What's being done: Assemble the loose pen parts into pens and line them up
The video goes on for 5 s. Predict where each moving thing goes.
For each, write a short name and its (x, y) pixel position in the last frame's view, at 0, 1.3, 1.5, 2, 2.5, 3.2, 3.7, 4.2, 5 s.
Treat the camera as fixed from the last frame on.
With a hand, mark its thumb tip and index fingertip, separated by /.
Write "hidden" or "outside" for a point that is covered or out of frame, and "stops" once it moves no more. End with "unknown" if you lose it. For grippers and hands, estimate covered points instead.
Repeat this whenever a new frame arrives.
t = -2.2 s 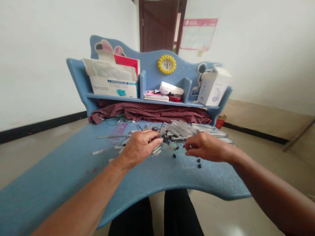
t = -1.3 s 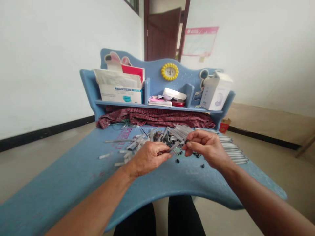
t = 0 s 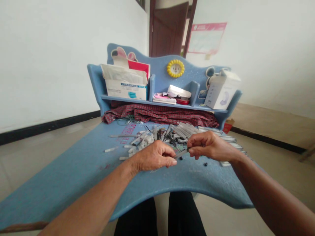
translucent pen barrel: (178, 154) (176, 152) (177, 152) (177, 153) (175, 150) (159, 135) (154, 132) (143, 129) (145, 129)
thin black ink refill: hidden hidden hidden hidden hidden hidden hidden (177, 151) (167, 151)
left hand: (176, 164)/(173, 168) (174, 162)/(172, 163) (174, 162)/(171, 164) (175, 163)/(172, 164) (172, 159)/(170, 159) (165, 134)/(161, 138) (159, 129)/(157, 135) (147, 124)/(145, 128) (149, 124)/(147, 128)
right hand: (189, 154)/(191, 153) (184, 145)/(192, 155) (184, 145)/(189, 153) (184, 147)/(190, 154) (180, 144)/(190, 152) (183, 146)/(183, 149) (178, 148)/(182, 153) (185, 159)/(188, 164) (180, 164)/(183, 168)

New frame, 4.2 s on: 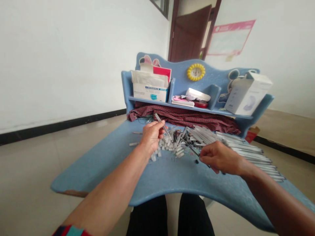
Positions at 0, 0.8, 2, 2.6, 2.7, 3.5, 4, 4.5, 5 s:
translucent pen barrel: (163, 127) (165, 127) (170, 130) (170, 131) (170, 131) (171, 131) (172, 131) stops
thin black ink refill: (194, 151) (185, 150) hidden hidden hidden hidden hidden hidden hidden
translucent pen cap: hidden hidden hidden (181, 157) (181, 157) (179, 151) (179, 150) (180, 147) (181, 145)
left hand: (167, 122)/(164, 126) (168, 123)/(167, 126) (174, 127)/(171, 131) (174, 127)/(172, 131) (174, 127)/(172, 131) (175, 126)/(173, 130) (177, 126)/(174, 130) (179, 128)/(177, 130) (179, 128)/(177, 131)
right hand: (202, 160)/(204, 166) (197, 165)/(200, 169) (184, 156)/(182, 157) (185, 157)/(183, 157) (185, 157)/(183, 158) (181, 157)/(181, 157) (180, 155)/(179, 152) (179, 147)/(180, 151) (182, 147)/(181, 149)

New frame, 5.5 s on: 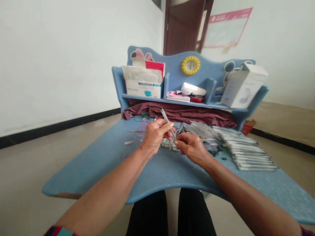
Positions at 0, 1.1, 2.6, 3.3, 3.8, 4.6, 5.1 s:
thin black ink refill: hidden hidden hidden (178, 146) (163, 124) (160, 124) (164, 126)
translucent pen barrel: hidden hidden hidden hidden hidden (188, 128) (180, 131)
left hand: (174, 124)/(172, 128) (182, 132)/(179, 139) (182, 137)/(178, 144) (180, 136)/(177, 141) (169, 123)/(165, 128) (167, 123)/(163, 128) (169, 125)/(166, 130)
right hand: (174, 142)/(176, 146) (224, 133)/(219, 133) (196, 150)/(198, 150) (188, 148)/(190, 155) (193, 134)/(194, 136) (191, 136)/(193, 139) (185, 142)/(189, 145)

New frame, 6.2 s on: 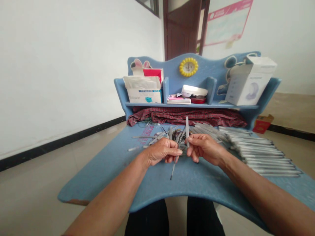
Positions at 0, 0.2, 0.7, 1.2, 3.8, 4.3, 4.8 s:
thin black ink refill: (175, 163) (173, 162) (170, 168) (171, 165) hidden hidden hidden
translucent pen barrel: (188, 132) (186, 133) (188, 129) (186, 130) hidden (134, 116) (159, 124)
small black pen plug: hidden hidden hidden hidden (226, 166) (183, 148) (172, 132)
left hand: (185, 154)/(175, 156) (183, 155)/(174, 157) (182, 160)/(174, 162) (182, 158)/(175, 160) unknown
right hand: (187, 140)/(188, 145) (186, 141)/(186, 145) (187, 137)/(184, 141) (184, 139)/(183, 143) (232, 171)/(227, 176) (185, 152)/(185, 154) (171, 138)/(174, 138)

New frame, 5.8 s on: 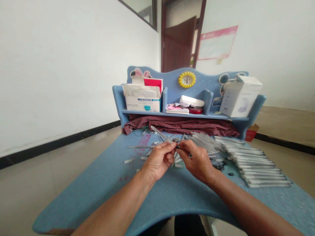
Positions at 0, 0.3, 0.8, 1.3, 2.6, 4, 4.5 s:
translucent pen barrel: (163, 135) (163, 135) (165, 136) (164, 137) (165, 137) (149, 136) (163, 159)
small black pen plug: (177, 146) (177, 147) hidden hidden (179, 149) hidden (148, 179)
left hand: (177, 145)/(175, 147) (178, 147)/(176, 147) (179, 147)/(175, 150) (178, 147)/(175, 150) (179, 147)/(180, 149) (150, 129)/(151, 130) (173, 151)/(177, 151)
right hand: (179, 151)/(178, 149) (178, 150)/(178, 156) (177, 148)/(178, 157) (177, 147)/(177, 153) (180, 149)/(180, 158) (181, 160)/(182, 164) (182, 165)/(182, 166)

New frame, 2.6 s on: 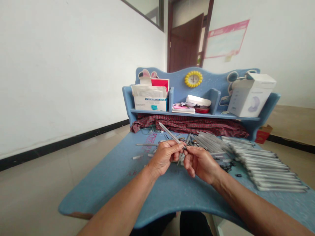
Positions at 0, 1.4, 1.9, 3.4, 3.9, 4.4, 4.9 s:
translucent pen barrel: (171, 135) (156, 134) (169, 155) (178, 158) (180, 158) (182, 156) (178, 154)
small black pen plug: (185, 147) hidden (155, 174) (165, 172) (165, 170) (166, 167) (167, 165)
translucent pen cap: hidden (184, 160) hidden (192, 142) (193, 147) (191, 150) (193, 139)
left hand: (185, 145)/(186, 146) (157, 126)/(158, 128) (179, 148)/(183, 148) (186, 154)/(188, 157) (189, 157)/(187, 162) (187, 157)/(185, 163) (187, 150)/(185, 155)
right hand: (186, 147)/(185, 156) (186, 158)/(187, 161) (188, 163)/(187, 164) (194, 141)/(196, 143) (196, 144)/(200, 151) (194, 147)/(198, 155) (190, 140)/(191, 145)

